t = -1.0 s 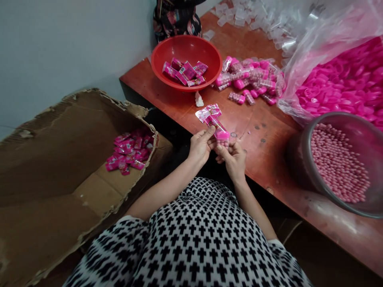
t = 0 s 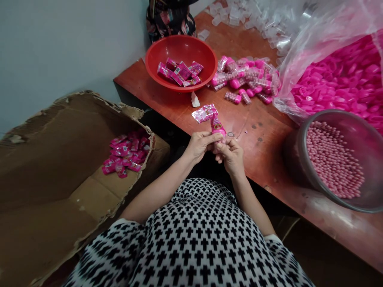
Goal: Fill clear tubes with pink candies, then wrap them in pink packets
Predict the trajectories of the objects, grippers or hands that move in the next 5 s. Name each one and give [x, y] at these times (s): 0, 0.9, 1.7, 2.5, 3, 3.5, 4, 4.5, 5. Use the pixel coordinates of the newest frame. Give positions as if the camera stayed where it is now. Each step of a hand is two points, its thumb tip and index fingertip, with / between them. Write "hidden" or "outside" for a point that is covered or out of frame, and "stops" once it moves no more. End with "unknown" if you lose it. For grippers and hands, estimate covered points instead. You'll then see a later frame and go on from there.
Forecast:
pink printed wrapper sleeve: [217, 128] [209, 132] hidden hidden hidden hidden hidden hidden hidden
clear candy tube with pink cap: [233, 97] [233, 97] [233, 97] [233, 97] [233, 97] [233, 97] [235, 97] [232, 108] [209, 135]
pink printed wrapper sleeve: hidden hidden hidden [206, 120] [208, 118] [206, 116] [195, 117] [190, 117] [196, 118]
left hand: [223, 136]/[222, 141] [218, 141]/[214, 148] [199, 121]/[204, 112] [199, 102]/[198, 99] [208, 122]/[210, 119] [207, 120]/[208, 124] [197, 117]/[196, 123] [194, 118]/[195, 122] [198, 117]/[201, 121]
right hand: [217, 143]/[220, 145] [215, 144]/[220, 144] [207, 115]/[200, 109] [223, 119]/[219, 118] [219, 117]/[217, 117] [207, 115]/[210, 112] [228, 104]/[224, 106] [226, 111]/[230, 113] [208, 137]/[209, 137]

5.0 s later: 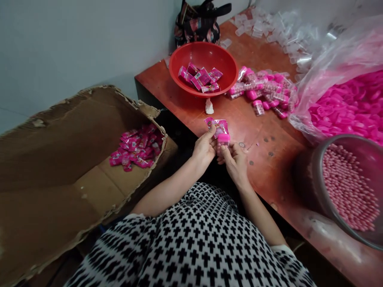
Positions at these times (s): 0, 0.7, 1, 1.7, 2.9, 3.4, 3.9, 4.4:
pink printed wrapper sleeve: [212, 126] [226, 127] [229, 127] [219, 132] hidden hidden hidden hidden
clear candy tube with pink cap: [258, 107] [258, 107] [258, 107] [258, 107] [258, 107] [258, 106] [245, 124] [226, 144]
pink printed wrapper sleeve: hidden hidden hidden hidden [226, 125] [219, 130] [211, 128] [218, 129]
left hand: [214, 124]/[216, 129] [231, 132]/[227, 132] [233, 135]/[228, 142] [225, 136]/[224, 142] [226, 133]/[223, 122] [221, 130]/[218, 133] [210, 121]/[211, 126] [221, 126]/[220, 133]
right hand: [223, 146]/[223, 145] [227, 146]/[226, 146] [229, 145]/[225, 147] [226, 147]/[228, 144] [230, 125]/[234, 121] [250, 109]/[257, 108] [245, 124]/[242, 131] [226, 145]/[224, 151]

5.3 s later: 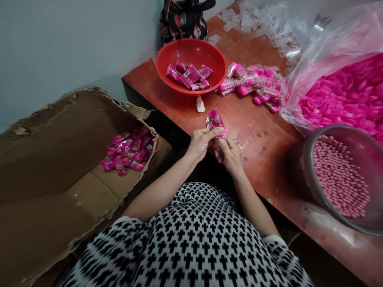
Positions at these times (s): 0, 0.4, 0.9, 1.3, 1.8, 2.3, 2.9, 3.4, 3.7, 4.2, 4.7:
clear candy tube with pink cap: [220, 139] [220, 138] [216, 140] [218, 138] [212, 139] [182, 125] hidden hidden hidden hidden hidden
pink printed wrapper sleeve: [215, 122] [218, 121] [212, 123] [215, 125] [207, 126] [179, 119] hidden hidden hidden hidden hidden
clear candy tube with pink cap: hidden hidden hidden hidden hidden hidden hidden hidden hidden [246, 115] [232, 124]
pink printed wrapper sleeve: hidden hidden hidden hidden hidden [212, 128] [213, 125] [218, 125] [213, 127] [205, 123] [201, 126]
clear candy tube with pink cap: hidden hidden hidden hidden hidden hidden hidden hidden hidden [248, 107] [240, 114]
left hand: [223, 127]/[219, 136] [223, 131]/[220, 139] [220, 131]/[219, 138] [221, 134]/[218, 144] [215, 133]/[212, 141] [179, 128]/[190, 131] [216, 131]/[217, 127] [217, 129]/[216, 130] [216, 131]/[211, 135] [206, 127]/[206, 130] [204, 128]/[201, 134]
right hand: [220, 138]/[218, 143] [220, 139]/[216, 144] [217, 141]/[214, 145] [220, 141]/[217, 147] [222, 145]/[219, 143] [216, 138]/[216, 138] [227, 131]/[227, 136] [218, 126]/[223, 119] [256, 94]/[254, 95] [250, 125]/[241, 120] [243, 114]/[248, 117]

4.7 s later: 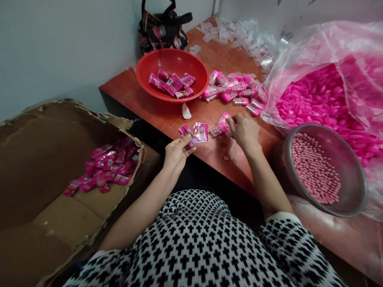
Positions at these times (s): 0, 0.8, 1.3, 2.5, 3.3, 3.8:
clear candy tube with pink cap: [218, 129] [215, 138] [205, 147] [203, 144] [196, 144] hidden
pink printed wrapper sleeve: [187, 134] [181, 133] [192, 133] [198, 131] [191, 140] hidden
left hand: [191, 135]/[188, 141] [186, 131]/[187, 134] [197, 131]/[197, 138] [207, 135]/[205, 144] [201, 149]/[200, 154] [203, 138]/[200, 130]
right hand: [228, 120]/[232, 122] [217, 136]/[215, 139] [207, 148]/[206, 147] [206, 148]/[209, 146] [202, 150]/[207, 148] [210, 145]/[212, 149]

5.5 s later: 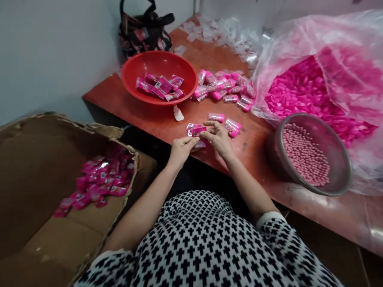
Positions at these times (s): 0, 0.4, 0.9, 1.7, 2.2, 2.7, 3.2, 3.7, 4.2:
clear candy tube with pink cap: [230, 129] [230, 130] [226, 140] [211, 150] [210, 149] [212, 147] [207, 145] hidden hidden
pink printed wrapper sleeve: [197, 132] [199, 141] [195, 142] [193, 136] [203, 137] [209, 134] [204, 137] hidden hidden
left hand: [199, 137]/[198, 140] [203, 142]/[199, 146] [197, 142]/[196, 144] [195, 135]/[195, 138] [207, 137]/[204, 140] [217, 143]/[212, 150] [211, 146]/[209, 151] [174, 138]/[175, 132] [199, 137]/[200, 133]
right hand: [200, 133]/[202, 126] [230, 127]/[227, 125] [236, 136]/[238, 136] [211, 155]/[215, 152] [209, 153]/[211, 152] [212, 152]/[213, 152] [211, 153]/[213, 149] [210, 145]/[212, 148] unknown

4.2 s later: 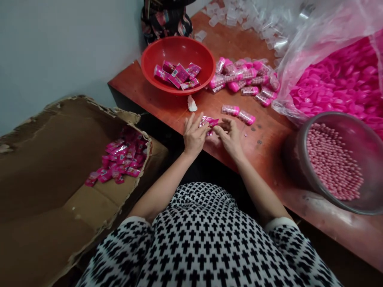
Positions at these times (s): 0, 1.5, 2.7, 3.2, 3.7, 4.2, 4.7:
clear candy tube with pink cap: [246, 117] [237, 132] [212, 141] [123, 136] hidden hidden hidden
pink printed wrapper sleeve: [210, 123] [198, 130] [207, 128] [117, 135] hidden hidden hidden
clear candy tube with pink cap: [230, 110] [230, 110] [230, 110] [230, 110] [230, 110] [230, 110] [225, 121]
pink printed wrapper sleeve: hidden hidden hidden [204, 127] [206, 124] [207, 131] [202, 135]
left hand: [210, 129]/[212, 125] [199, 128]/[199, 131] [214, 135]/[213, 141] [145, 133]/[163, 126] [208, 128]/[210, 125] [207, 133]/[207, 134] [205, 135]/[203, 140]

